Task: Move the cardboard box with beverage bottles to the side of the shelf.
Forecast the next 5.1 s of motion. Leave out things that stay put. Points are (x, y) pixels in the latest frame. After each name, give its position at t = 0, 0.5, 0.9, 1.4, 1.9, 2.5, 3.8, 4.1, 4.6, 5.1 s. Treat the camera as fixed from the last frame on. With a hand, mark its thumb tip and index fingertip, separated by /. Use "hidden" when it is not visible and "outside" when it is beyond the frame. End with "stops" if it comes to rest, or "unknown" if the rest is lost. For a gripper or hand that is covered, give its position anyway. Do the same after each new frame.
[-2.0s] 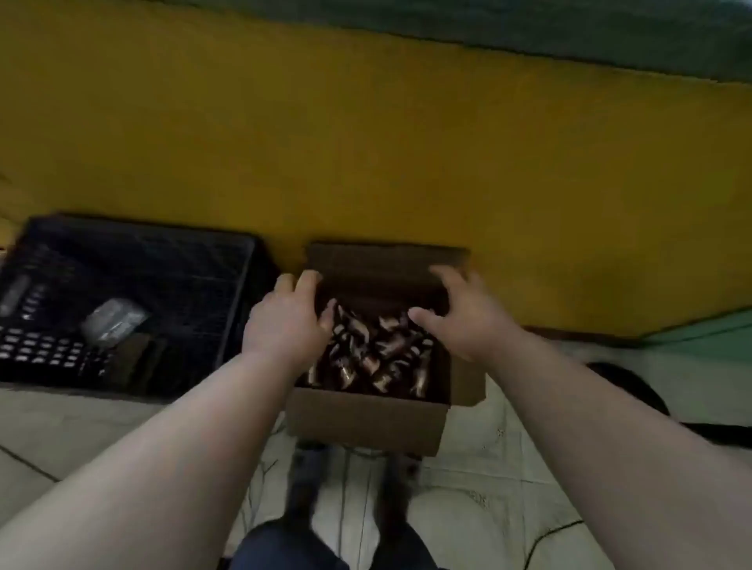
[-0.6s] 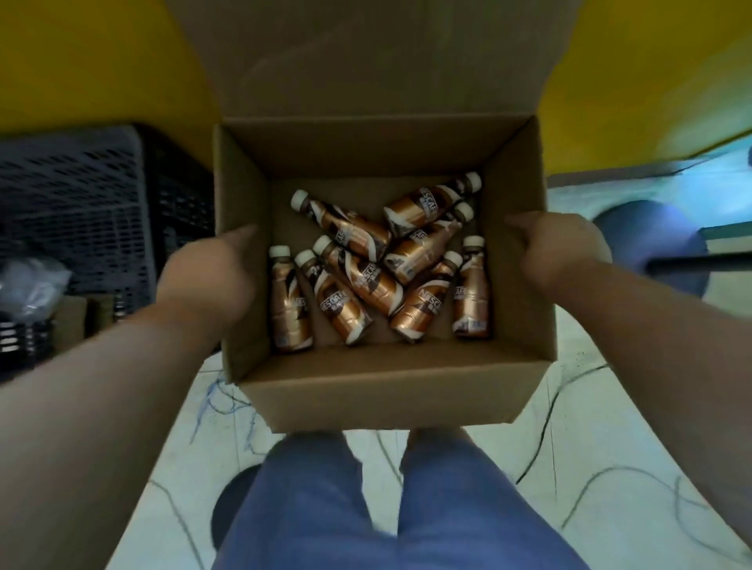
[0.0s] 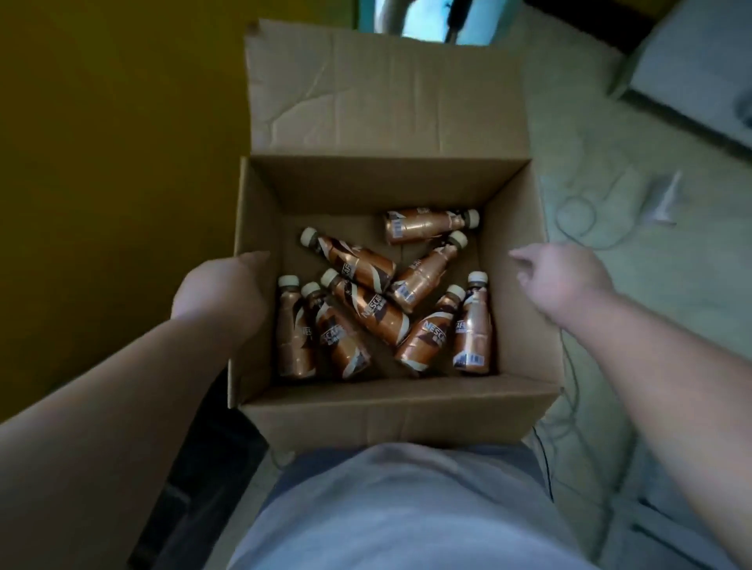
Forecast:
open cardboard box: (390, 276) (672, 331) outside outside outside outside outside outside outside outside
left hand: (241, 296)/(257, 243) (612, 232)/(636, 219) outside outside outside outside outside outside outside outside
right hand: (523, 273)/(511, 251) outside outside outside outside outside outside outside outside outside

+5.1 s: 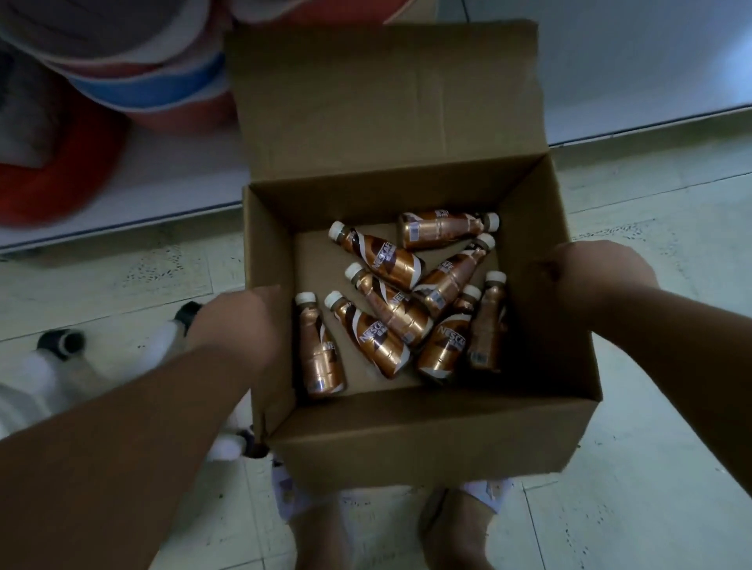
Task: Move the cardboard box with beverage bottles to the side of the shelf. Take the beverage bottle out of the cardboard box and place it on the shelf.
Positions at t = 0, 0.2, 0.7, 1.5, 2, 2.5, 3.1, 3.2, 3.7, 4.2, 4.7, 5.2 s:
open cardboard box: (414, 288) (415, 275) (399, 262) stops
brown Nescafe bottle: (380, 255) (380, 255) (380, 255) (389, 240) (393, 253) (358, 164) outside outside outside outside outside outside
brown Nescafe bottle: (451, 277) (451, 277) (451, 277) (458, 246) (461, 260) (432, 201) hidden hidden outside outside outside outside
left hand: (269, 306)/(275, 283) (293, 302)/(300, 288) (358, 310)/(371, 290) (382, 226)/(373, 237) (391, 229)/(378, 235) (363, 114)/(361, 79) unknown
right hand: (550, 270)/(539, 264) (556, 261)/(545, 259) (542, 244)/(535, 248) (442, 246)/(450, 247) (452, 236)/(467, 249) (446, 144)/(461, 153) unknown

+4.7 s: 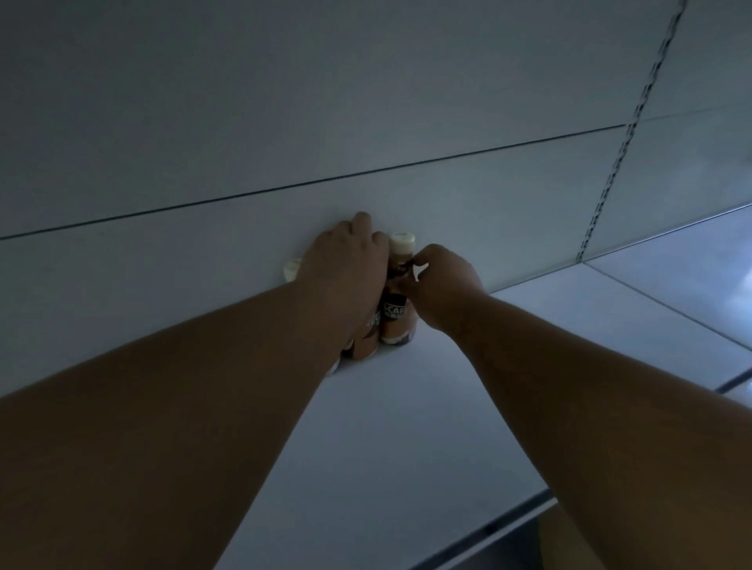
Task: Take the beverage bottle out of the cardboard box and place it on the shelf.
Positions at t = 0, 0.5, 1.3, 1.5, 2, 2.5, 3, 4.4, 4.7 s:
brown Nescafe bottle: (365, 323) (351, 304) stops
brown Nescafe bottle: outside outside outside outside outside outside (569, 472) (440, 299) (428, 279)
brown Nescafe bottle: outside outside outside outside outside outside (635, 431) (467, 274) (464, 265)
left hand: (370, 282)/(371, 244) (491, 367)/(485, 329) outside outside outside (714, 563)/(695, 562) (640, 399)/(616, 401) (453, 267)/(454, 229) (515, 318)/(521, 293)
right hand: (394, 276)/(414, 265) (562, 328)/(583, 278) outside outside outside outside (627, 361)/(623, 374) (482, 269)/(489, 229) (563, 283)/(566, 248)

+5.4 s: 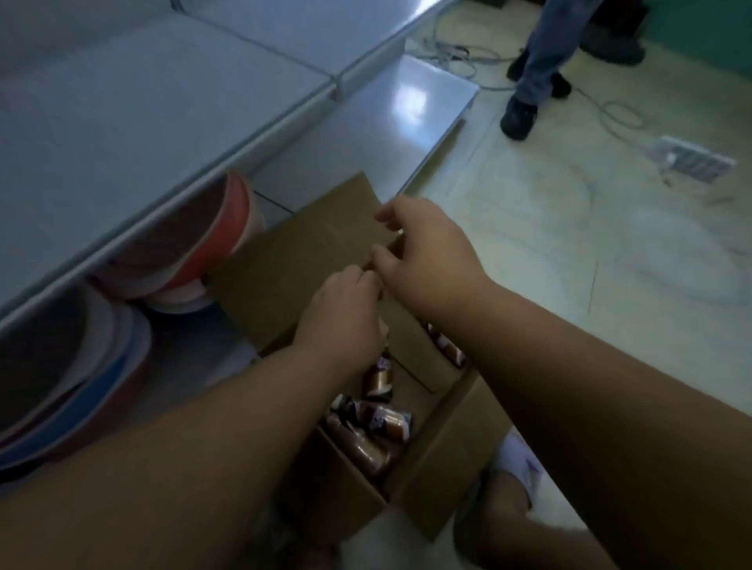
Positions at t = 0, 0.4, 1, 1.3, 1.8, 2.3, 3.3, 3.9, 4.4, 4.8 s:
brown Nescafe bottle: (378, 374) (378, 374) (379, 363) (368, 339) (246, 214) outside outside outside stops
brown Nescafe bottle: (447, 346) (431, 344) (414, 343) (413, 319) (290, 73) outside outside outside stops
left hand: (376, 312)/(378, 300) (397, 353)/(392, 331) (398, 364)/(373, 358) (390, 341)/(378, 331) (251, 150)/(260, 156) outside outside outside (283, 199)/(278, 167) (385, 346)/(385, 323)
right hand: (372, 245)/(375, 213) (407, 320)/(411, 300) (418, 352)/(425, 334) (395, 321)/(407, 315) (267, 39)/(278, 68) outside outside outside (267, 71)/(275, 34) (394, 295)/(397, 279)

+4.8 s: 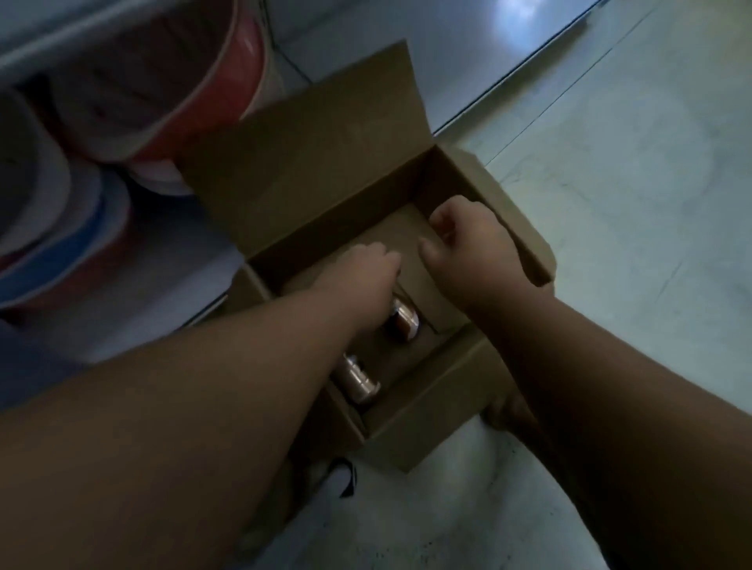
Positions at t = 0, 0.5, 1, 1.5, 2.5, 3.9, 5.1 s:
brown Nescafe bottle: (355, 377) (357, 365) (379, 332) (306, 187) outside hidden hidden
brown Nescafe bottle: (401, 315) (384, 296) (408, 294) (408, 170) outside outside outside
left hand: (391, 296)/(399, 269) (349, 359)/(342, 337) (361, 339)/(354, 318) (337, 193)/(321, 155) outside unknown
right hand: (419, 240)/(428, 219) (384, 299)/(392, 279) (398, 302)/(408, 281) (384, 170)/(397, 152) outside unknown

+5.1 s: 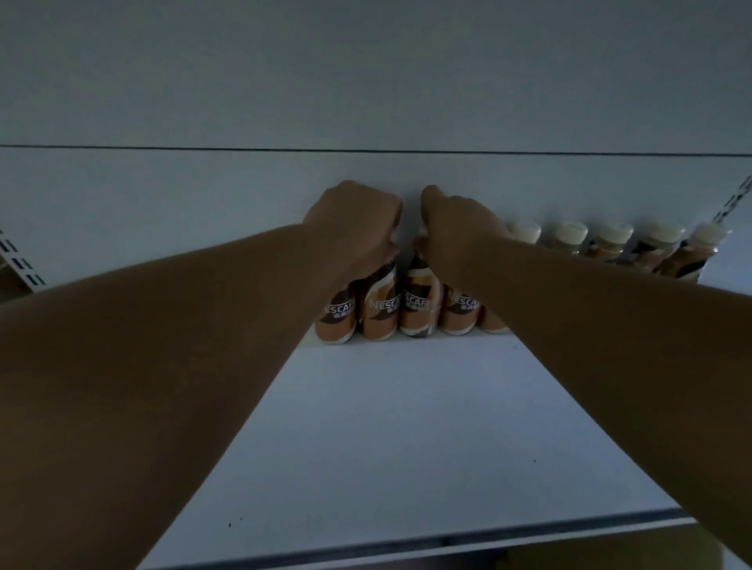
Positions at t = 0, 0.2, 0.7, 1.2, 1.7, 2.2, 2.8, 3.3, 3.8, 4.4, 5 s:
brown Nescafe bottle: (381, 294) (380, 296) (378, 297) (378, 298) (397, 329) (397, 329) (397, 329) (397, 329) hidden hidden hidden
brown Nescafe bottle: (461, 303) (461, 303) (461, 303) (461, 303) (461, 303) (466, 294) (466, 289) (465, 290) (475, 313) stops
brown Nescafe bottle: (499, 300) (499, 300) (499, 300) (499, 300) (499, 300) (508, 288) (509, 285) (508, 287) (519, 297) stops
brown Nescafe bottle: (566, 241) (566, 241) (566, 241) (566, 241) (566, 241) (566, 241) (566, 241) (566, 241) (566, 241) (565, 289) (560, 289)
brown Nescafe bottle: (609, 244) (609, 244) (609, 244) (609, 244) (609, 244) (609, 244) (609, 244) (609, 244) (609, 244) (614, 285) (606, 284)
left hand: (397, 240)/(388, 224) (388, 242)/(392, 225) (389, 240)/(388, 219) (384, 238)/(387, 218) (393, 241)/(401, 215) (484, 241)/(486, 216) (495, 241)/(477, 220) (487, 240)/(478, 224) (501, 236)/(497, 213) (600, 241)/(588, 221) (593, 247)/(579, 230)
right hand: (419, 233)/(429, 215) (423, 234)/(431, 215) (429, 234)/(421, 218) (424, 239)/(423, 215) (433, 238)/(440, 198) (518, 238)/(525, 218) (516, 234)/(521, 224) (514, 234)/(522, 222) (514, 235)/(537, 206) (609, 238)/(621, 222) (612, 239)/(605, 223)

